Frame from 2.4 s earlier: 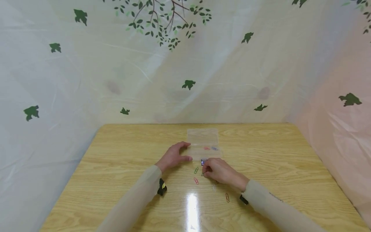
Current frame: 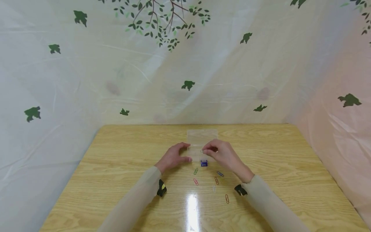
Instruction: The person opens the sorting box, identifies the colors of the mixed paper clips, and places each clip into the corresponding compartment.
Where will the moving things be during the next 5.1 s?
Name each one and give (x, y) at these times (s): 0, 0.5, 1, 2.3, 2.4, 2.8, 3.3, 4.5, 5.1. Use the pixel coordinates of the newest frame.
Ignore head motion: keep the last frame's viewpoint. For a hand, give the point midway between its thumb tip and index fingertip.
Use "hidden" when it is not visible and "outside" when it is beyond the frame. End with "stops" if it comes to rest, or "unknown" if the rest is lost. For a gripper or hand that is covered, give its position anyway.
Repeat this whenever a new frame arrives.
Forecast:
right hand: (204, 152) (203, 146) (201, 144) (198, 147) (198, 147) (203, 146) (211, 154) (222, 184) (222, 198)

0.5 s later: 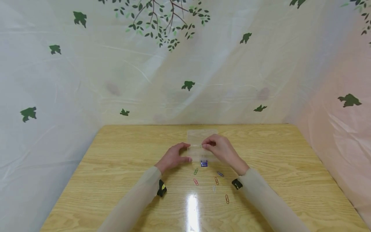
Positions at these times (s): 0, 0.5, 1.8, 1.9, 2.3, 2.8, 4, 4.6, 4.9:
right hand: (203, 146) (201, 144) (198, 148) (198, 147) (203, 146) (211, 154) (222, 184) (222, 198) (225, 198)

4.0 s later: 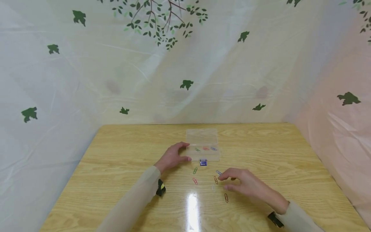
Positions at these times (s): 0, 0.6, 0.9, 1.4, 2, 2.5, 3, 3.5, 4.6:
red paper clip: (226, 198) (226, 198) (227, 198) (229, 198) (228, 198) (226, 199) (225, 196) (220, 182) (203, 156)
right hand: (221, 183) (222, 197) (225, 197) (227, 197) (226, 197) (227, 198) (225, 194) (222, 181) (205, 157)

